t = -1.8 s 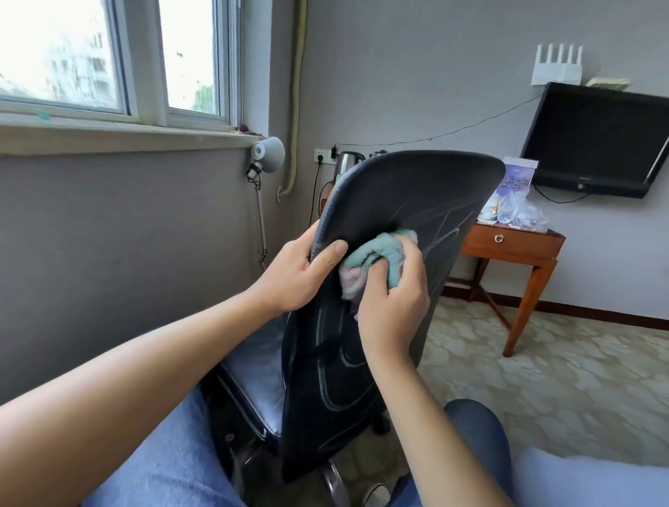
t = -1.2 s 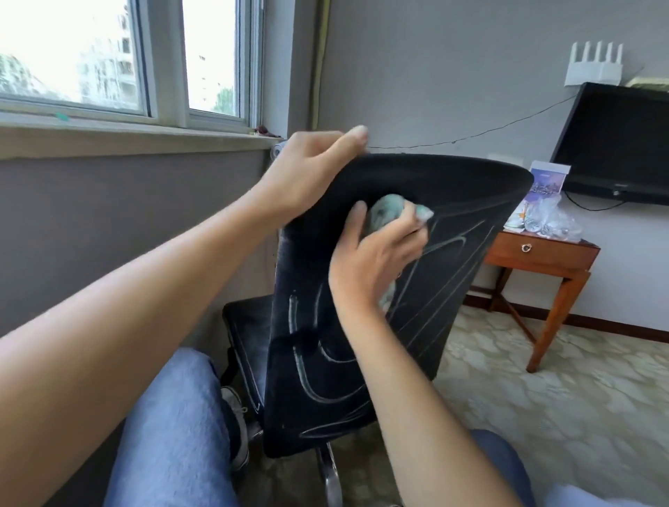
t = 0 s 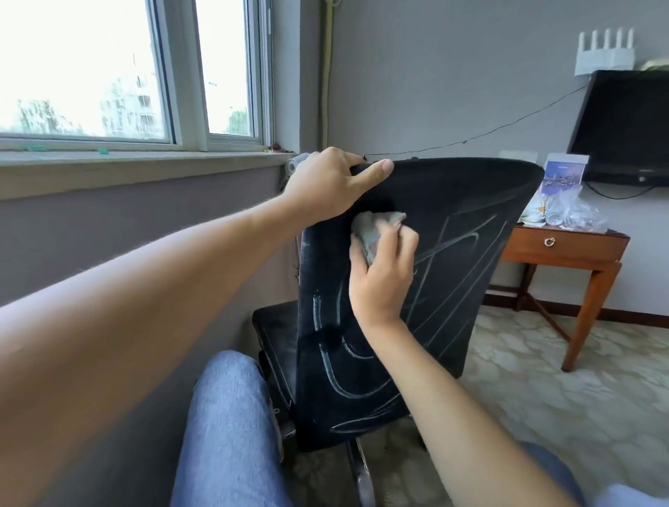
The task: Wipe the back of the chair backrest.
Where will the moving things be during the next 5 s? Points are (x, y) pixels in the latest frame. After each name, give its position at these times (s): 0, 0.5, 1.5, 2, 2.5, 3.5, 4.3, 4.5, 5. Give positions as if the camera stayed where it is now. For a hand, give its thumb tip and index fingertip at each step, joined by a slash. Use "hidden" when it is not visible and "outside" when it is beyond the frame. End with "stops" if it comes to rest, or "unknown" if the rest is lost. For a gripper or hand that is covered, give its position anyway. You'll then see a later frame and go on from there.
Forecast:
black office chair: (399, 295) (402, 291) (407, 285) (406, 285) (407, 283) (398, 282) (382, 289) stops
teal and pink cloth: (374, 232) (346, 264) (316, 296) (344, 335) (335, 368) (348, 379) (340, 255) (319, 302) (315, 331)
left hand: (389, 159)/(342, 189) (389, 162)/(338, 187) (393, 162)/(340, 183) (378, 183)/(360, 157) (363, 242)/(382, 172) (350, 249)/(377, 188) (300, 223)/(327, 184) (286, 215)/(325, 182) (309, 225)/(341, 183)
right hand: (358, 242)/(376, 225) (335, 276)/(347, 258) (324, 304)/(317, 285) (336, 346)/(344, 322) (332, 380)/(336, 368) (350, 373)/(351, 364) (340, 261)/(348, 250) (326, 303)/(323, 295) (321, 327)/(325, 323)

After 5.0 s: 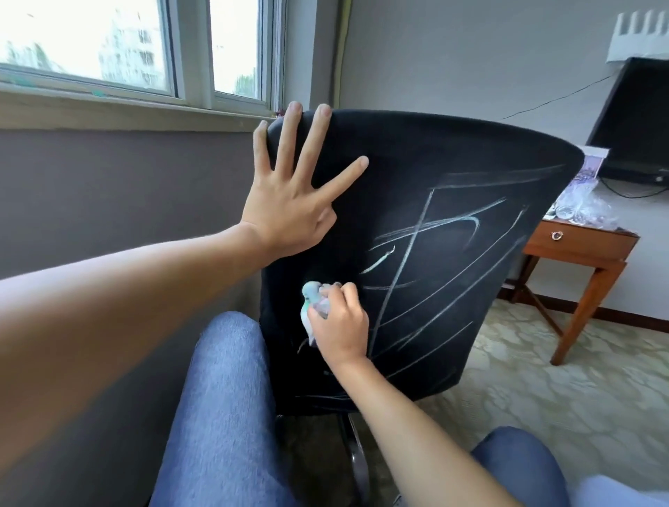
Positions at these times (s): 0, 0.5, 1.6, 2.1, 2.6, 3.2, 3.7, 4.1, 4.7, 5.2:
black office chair: (392, 261) (393, 259) (389, 261) (379, 259) (363, 254) (370, 262) (363, 257) (364, 260) (366, 259) (370, 256)
teal and pink cloth: (316, 304) (361, 307) (381, 297) (400, 256) (465, 118) (533, 191) (517, 203) (422, 235) (453, 231) (416, 273)
left hand: (319, 190)/(358, 145) (343, 241)/(378, 198) (347, 257)/(377, 215) (333, 253)/(361, 213) (349, 194)/(371, 149) (375, 175)/(391, 114) (378, 196)/(383, 101) (383, 195)/(390, 105) (386, 194)/(391, 106) (390, 193)/(406, 110)
right hand: (322, 300)/(326, 297) (358, 301)/(373, 295) (385, 286)/(396, 287) (405, 248)/(421, 243) (464, 118)/(484, 99) (571, 164)/(584, 167) (519, 198)/(541, 194) (417, 240)/(432, 221) (460, 224)/(481, 216) (421, 260)/(433, 256)

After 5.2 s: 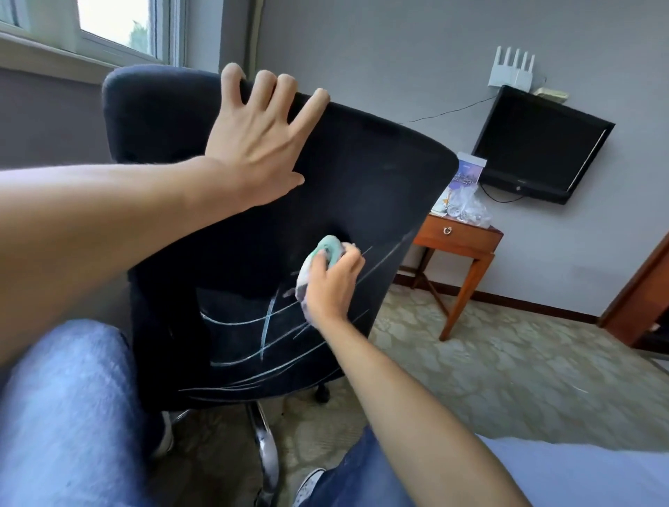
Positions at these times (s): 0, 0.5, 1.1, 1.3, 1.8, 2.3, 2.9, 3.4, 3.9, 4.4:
black office chair: (267, 246) (275, 224) (302, 213) (306, 218) (302, 216) (293, 216) (285, 218) (294, 221) (301, 228) (301, 230)
teal and pink cloth: (319, 263) (361, 272) (369, 281) (337, 293) (337, 281) (287, 280) (260, 308) (250, 327) (240, 335) (261, 320)
left hand: (290, 178)/(304, 88) (300, 163)/(324, 93) (302, 304)/(317, 258) (292, 318)/(299, 274) (276, 338)/(285, 289) (270, 330)/(270, 288) (232, 348)/(240, 298) (216, 362)/(214, 310) (217, 371)/(228, 316) (213, 377)/(224, 312)
right hand: (324, 250)/(336, 247) (357, 266)/(374, 265) (356, 282)/(379, 270) (311, 305)/(349, 284) (324, 286)/(349, 271) (280, 285)/(298, 269) (254, 307)/(268, 297) (235, 335)/(252, 321) (232, 340)/(247, 329) (246, 326)/(267, 312)

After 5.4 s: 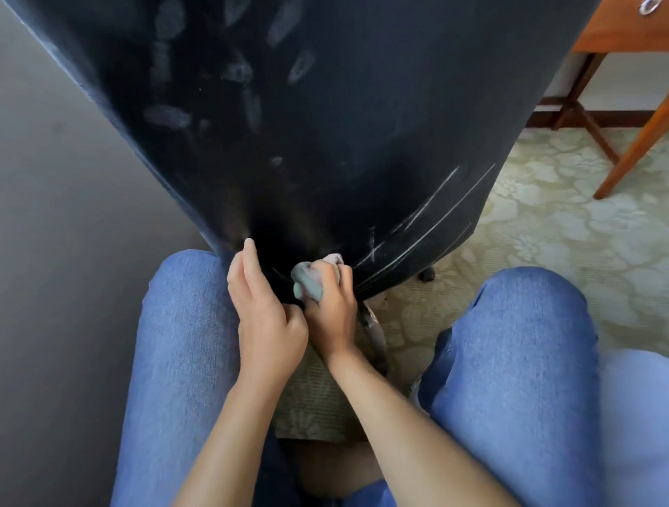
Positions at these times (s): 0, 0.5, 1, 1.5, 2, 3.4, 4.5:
black office chair: (340, 99) (336, 106) (344, 110) (340, 108) (364, 76) (338, 115) (343, 128)
teal and pink cloth: (313, 278) (345, 278) (352, 280) (334, 285) (382, 213) (492, 175) (401, 258)
left hand: (280, 311)/(246, 245) (287, 311)/(250, 241) (273, 315)/(269, 257) (274, 303)/(276, 263) (329, 286)/(345, 245) (310, 278)/(293, 229) (310, 279)/(315, 226)
right hand: (305, 288)/(309, 271) (344, 273)/(359, 264) (352, 268)/(367, 263) (334, 272)/(348, 267) (382, 202)/(400, 193) (491, 171)/(515, 154) (395, 259)/(407, 243)

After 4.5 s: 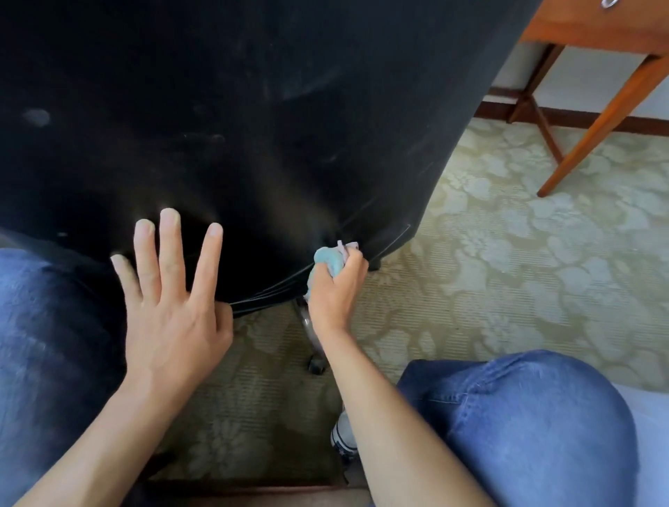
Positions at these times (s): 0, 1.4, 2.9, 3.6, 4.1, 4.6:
black office chair: (246, 94) (248, 92) (222, 114) (233, 119) (255, 112) (276, 77)
teal and pink cloth: (331, 262) (423, 157) (327, 292) (245, 320) (214, 317) (222, 298)
left hand: (204, 295)/(206, 227) (202, 294)/(205, 232) (148, 305)/(82, 257) (163, 295)/(110, 262) (167, 304)/(141, 283) (189, 319)/(185, 286)
right hand: (325, 264)/(340, 245) (408, 153)/(438, 141) (330, 286)/(348, 281) (239, 308)/(262, 299) (205, 329)/(214, 317) (202, 305)/(224, 279)

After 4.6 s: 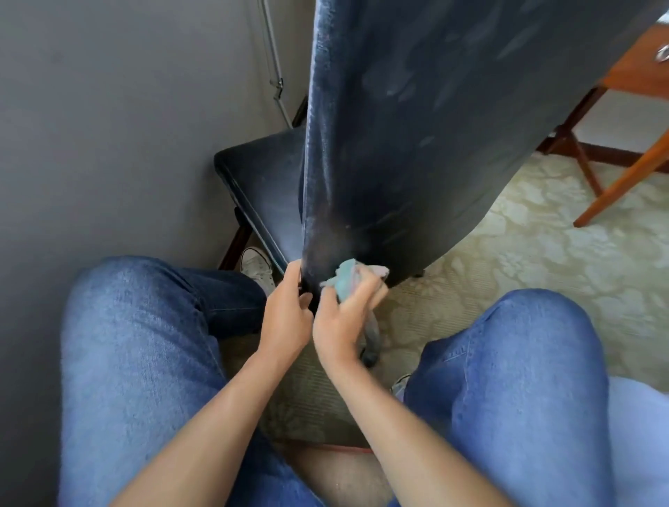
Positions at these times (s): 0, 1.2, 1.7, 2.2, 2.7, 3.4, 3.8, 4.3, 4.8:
black office chair: (423, 110) (473, 142) (451, 145) (459, 145) (437, 156) (434, 145) (357, 120) (311, 123) (331, 104)
teal and pink cloth: (348, 280) (510, 214) (502, 119) (425, 241) hidden outside outside (495, 91) (432, 292)
left hand: (312, 296)/(318, 268) (374, 313)/(404, 267) (408, 284)/(384, 279) (405, 290)/(384, 293) (386, 289)/(372, 281) unknown
right hand: (329, 285)/(353, 265) (480, 213)/(524, 193) (467, 133)/(479, 96) (419, 244)/(426, 236) unknown

